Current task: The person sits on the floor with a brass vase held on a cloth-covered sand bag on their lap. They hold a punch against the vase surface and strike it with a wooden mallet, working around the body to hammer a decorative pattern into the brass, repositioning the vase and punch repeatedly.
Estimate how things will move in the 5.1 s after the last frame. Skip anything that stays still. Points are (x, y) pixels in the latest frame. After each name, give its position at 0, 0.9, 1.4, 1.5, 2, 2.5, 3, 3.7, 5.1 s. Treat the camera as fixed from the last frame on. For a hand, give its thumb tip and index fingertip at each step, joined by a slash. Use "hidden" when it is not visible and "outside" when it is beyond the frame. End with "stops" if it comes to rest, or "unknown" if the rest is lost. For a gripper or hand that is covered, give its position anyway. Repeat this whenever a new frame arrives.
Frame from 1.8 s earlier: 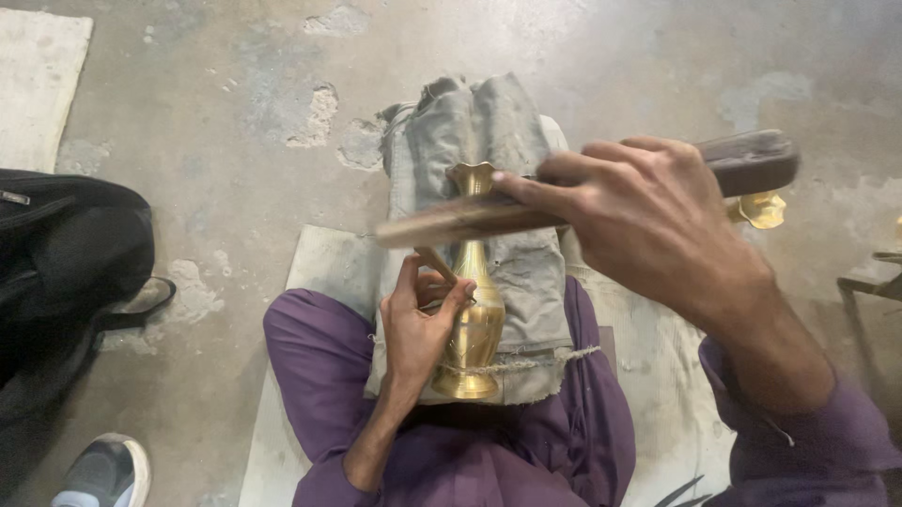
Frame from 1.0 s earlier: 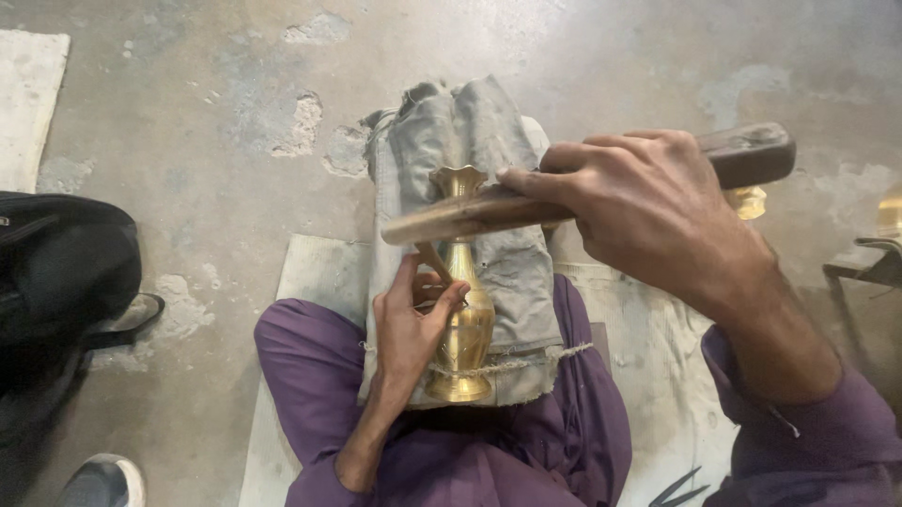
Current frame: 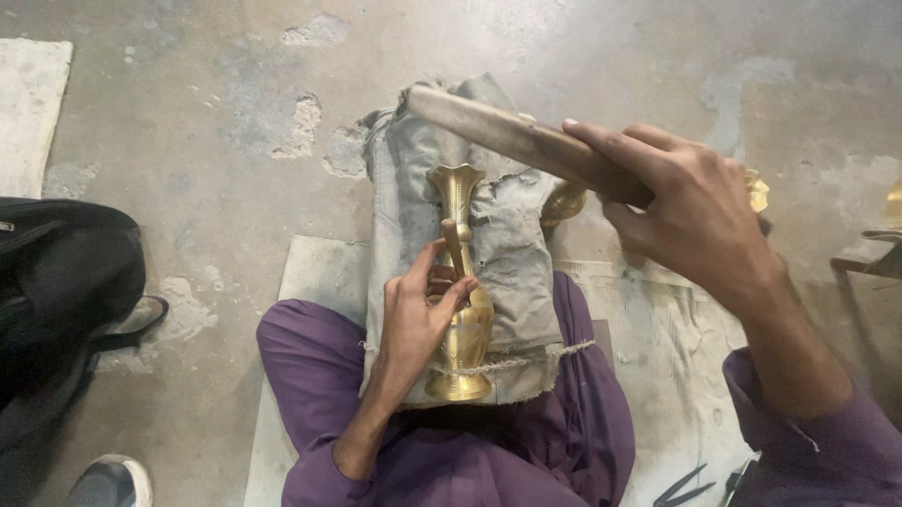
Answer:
wooden mallet stick: (592, 159) (592, 180) (606, 182) (624, 217) (624, 226) (625, 233) (625, 243) (627, 217) (637, 230)
small metal punch: (457, 259) (462, 258) (470, 250) (471, 251) (480, 252) (481, 254) (484, 255) (485, 263) (490, 271)
left hand: (472, 278)/(455, 240) (478, 278)/(458, 239) (482, 280)/(465, 236) (483, 279)/(465, 235) (487, 282)/(472, 235) (487, 284)/(475, 239) (488, 287)/(479, 242) (489, 292)/(482, 244) (489, 296)/(489, 251)
right hand: (614, 197)/(575, 129) (617, 212)/(571, 153) (632, 230)/(604, 165) (635, 244)/(589, 192) (629, 252)/(599, 200) (626, 264)/(598, 209) (644, 274)/(603, 216) (624, 258)/(631, 189) (637, 275)/(655, 210)

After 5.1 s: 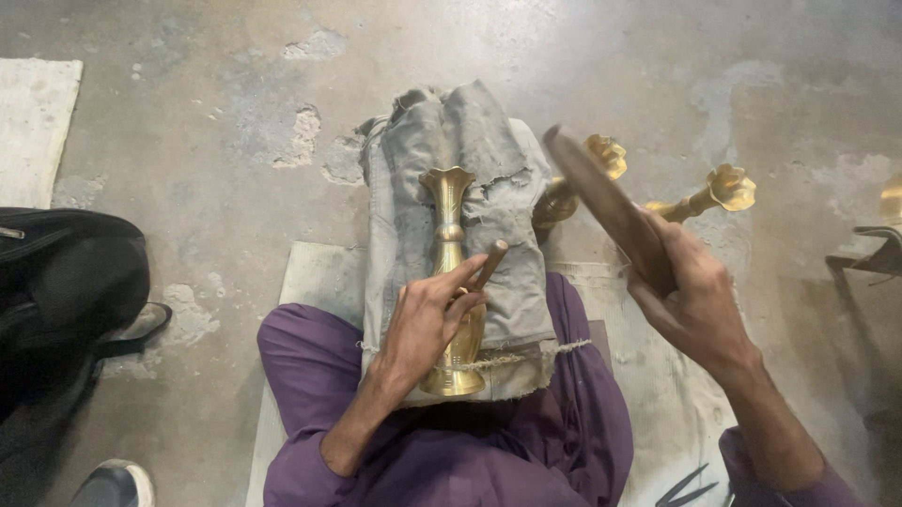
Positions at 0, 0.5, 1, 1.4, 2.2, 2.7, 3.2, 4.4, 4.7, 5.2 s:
wooden mallet stick: (627, 228) (622, 244) (614, 271) (625, 254) (620, 260) (615, 265) (620, 278) (617, 255) (616, 291) (637, 356)
small metal punch: (485, 272) (485, 274) (487, 282) (484, 283) (486, 286) (487, 286) (484, 290) (479, 294) (480, 299) (465, 275)
left hand: (484, 296)/(483, 252) (483, 298)/(485, 254) (484, 302)/(487, 258) (481, 308)/(481, 263) (482, 311)/(484, 265) (486, 310)/(489, 263) (481, 313)/(483, 268) (481, 315)/(475, 273) (481, 320)/(477, 281) (470, 305)/(462, 240)
right hand: (629, 272)/(643, 207) (622, 276)/(628, 215) (627, 289)/(609, 244) (625, 282)/(636, 221) (627, 287)/(631, 231) (630, 287)/(623, 238) (632, 284)/(614, 249) (623, 289)/(629, 232) (629, 299)/(602, 259) (519, 370)/(539, 361)

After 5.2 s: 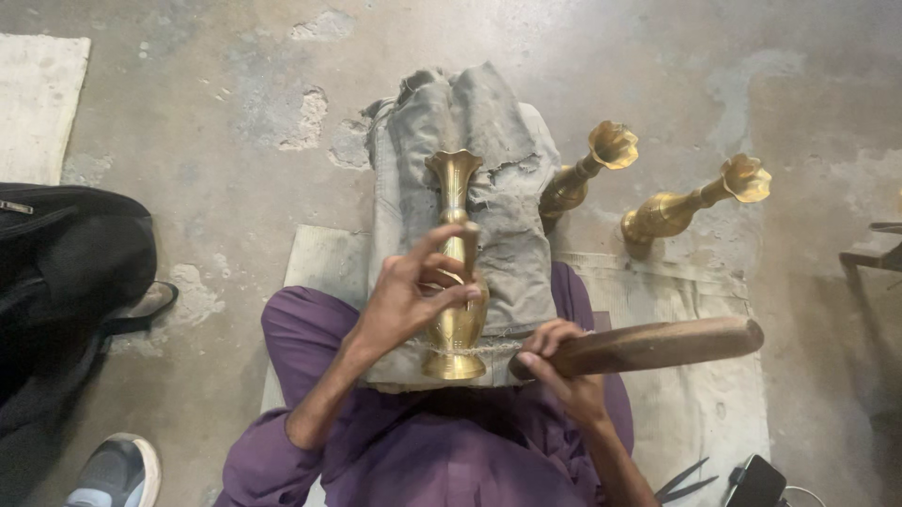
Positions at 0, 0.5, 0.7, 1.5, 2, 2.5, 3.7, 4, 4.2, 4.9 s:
wooden mallet stick: (641, 348) (640, 305) (618, 283) (640, 294) (660, 302) (667, 315) (648, 338) (673, 334) (658, 335) (622, 329)
small metal punch: (469, 262) (506, 285) (510, 285) (516, 293) (516, 296) (518, 302) (513, 315) (513, 317) (511, 319) (503, 309)
left hand: (474, 292)/(467, 226) (495, 311)/(516, 263) (498, 309)/(518, 266) (497, 311)/(522, 273) (497, 315)/(525, 275) (498, 319)/(524, 283) (492, 329)/(523, 298) (491, 330)/(524, 303) (492, 329)/(524, 303) (482, 328)/(509, 296)
right hand: (522, 359)/(542, 351) (572, 351)/(587, 333) (583, 346)/(598, 332) (600, 340)/(614, 319) (604, 344)/(615, 332) (604, 342)/(614, 330) (617, 351)/(631, 332) (615, 353)/(627, 335) (622, 352)/(634, 336) (621, 355)/(633, 320)

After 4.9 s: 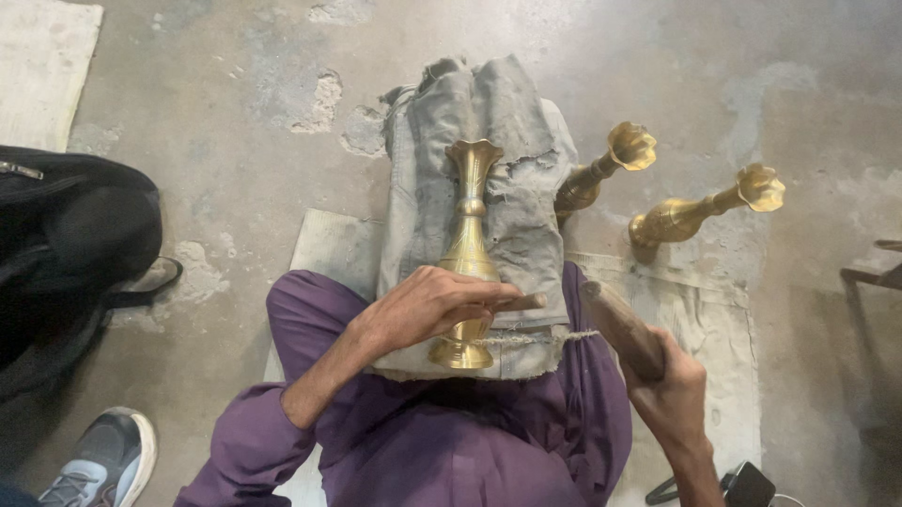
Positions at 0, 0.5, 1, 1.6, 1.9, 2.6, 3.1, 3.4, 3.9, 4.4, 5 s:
wooden mallet stick: (626, 331) (625, 272) (608, 290) (677, 289) (653, 297) (673, 300) (655, 307) (631, 312) (514, 433) (469, 456) (469, 456)
small metal punch: (510, 304) (492, 288) (494, 295) (498, 304) (496, 303) (491, 307) (485, 303) (482, 300) (379, 275) (424, 347) (433, 341)
left hand: (489, 321)/(517, 291) (478, 309)/(495, 265) (479, 312)/(501, 278) (480, 319)/(505, 286) (479, 320)/(500, 287) (474, 319)/(497, 288) (472, 318)/(490, 288) (468, 319)/(481, 288) (398, 298)/(375, 266) (457, 361)/(446, 337) (464, 354)/(451, 327)
right hand: (623, 356)/(637, 323) (612, 307)/(631, 270) (621, 309)/(633, 277) (628, 320)/(649, 291) (633, 330)/(645, 293) (645, 326)/(666, 291) (641, 324)/(650, 286) (641, 329)/(634, 284) (557, 436)/(527, 397) (560, 338)/(568, 320) (592, 222)/(586, 233)

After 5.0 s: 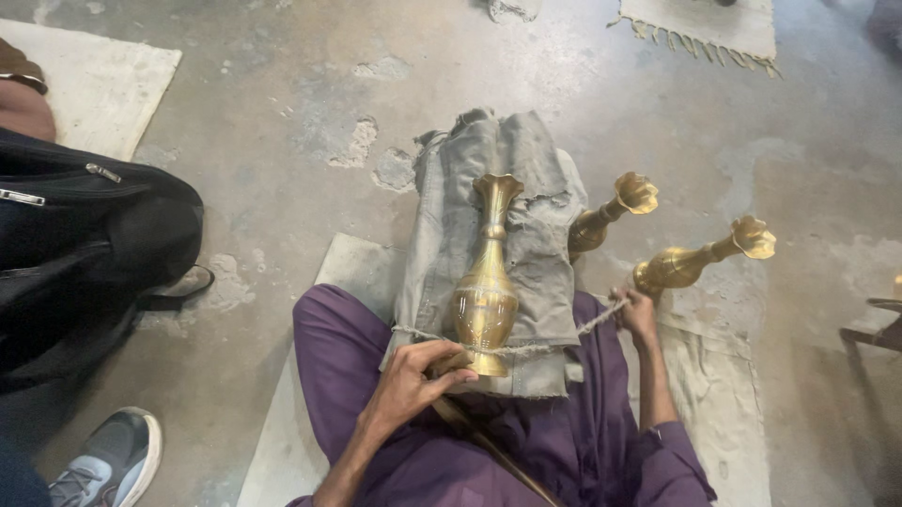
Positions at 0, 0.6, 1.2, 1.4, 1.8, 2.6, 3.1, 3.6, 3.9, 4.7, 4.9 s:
wooden mallet stick: (496, 451) (496, 451) (496, 451) (496, 451) (496, 451) (496, 451) (485, 433) (487, 439) (521, 444) (600, 225) (591, 202)
small metal punch: (444, 365) (447, 366) (448, 365) (446, 365) (443, 366) (439, 365) (404, 279) (455, 257) (482, 250) (500, 257) (500, 258)
left hand: (473, 379)/(462, 353) (474, 378)/(462, 353) (474, 383)/(463, 354) (473, 383)/(462, 356) (472, 384)/(461, 357) (464, 379)/(457, 354) (420, 292)/(403, 259) (464, 282)/(450, 233) (486, 278)/(478, 230) (499, 288)/(499, 244) (498, 290)/(499, 243)
right hand: (599, 264)/(593, 275) (657, 359)/(639, 348) (556, 292)/(551, 273) (579, 297)/(565, 285) (602, 336)/(579, 324) (594, 365)/(591, 352) (504, 447)/(508, 444) (498, 455)/(500, 440) (539, 477)/(540, 439) (622, 296)/(639, 242) (621, 282)/(619, 221)

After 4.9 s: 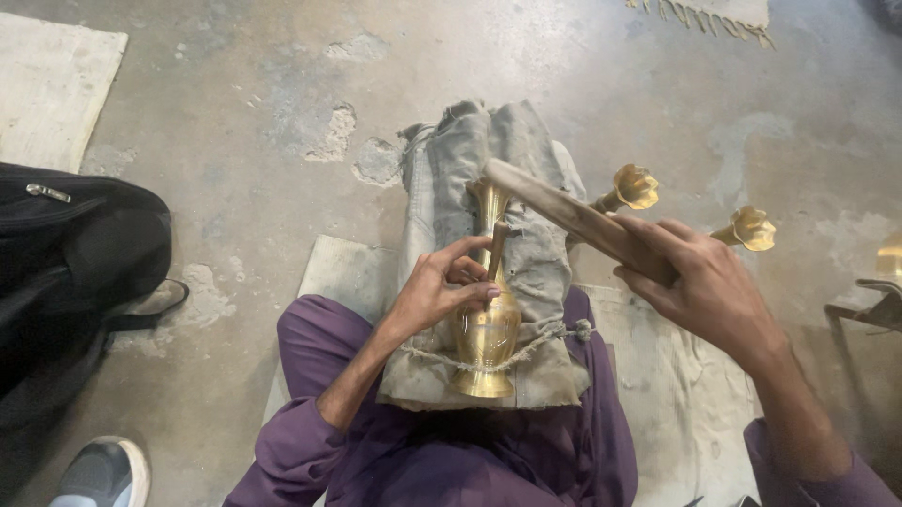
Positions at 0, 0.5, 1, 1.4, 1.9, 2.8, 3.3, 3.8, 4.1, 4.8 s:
wooden mallet stick: (613, 238) (625, 237) (636, 223) (640, 262) (633, 259) (620, 249) (618, 257) (616, 244) (620, 268) (622, 277)
small metal punch: (495, 258) (499, 261) (502, 265) (504, 270) (504, 273) (500, 282) (499, 285) (493, 290) stops
left hand: (494, 292)/(493, 241) (498, 291)/(501, 247) (498, 294)/(502, 246) (498, 297)/(501, 250) (497, 296)/(503, 250) (492, 305)/(500, 262) (491, 309)/(500, 265) stops
right hand: (621, 282)/(619, 217) (633, 278)/(621, 207) (642, 272)/(646, 199) (647, 287)/(636, 219) (642, 286)/(625, 229) (633, 281)/(624, 219) (636, 285)/(624, 226) (632, 283)/(626, 220) (642, 289)/(627, 233) (636, 288)/(601, 241)

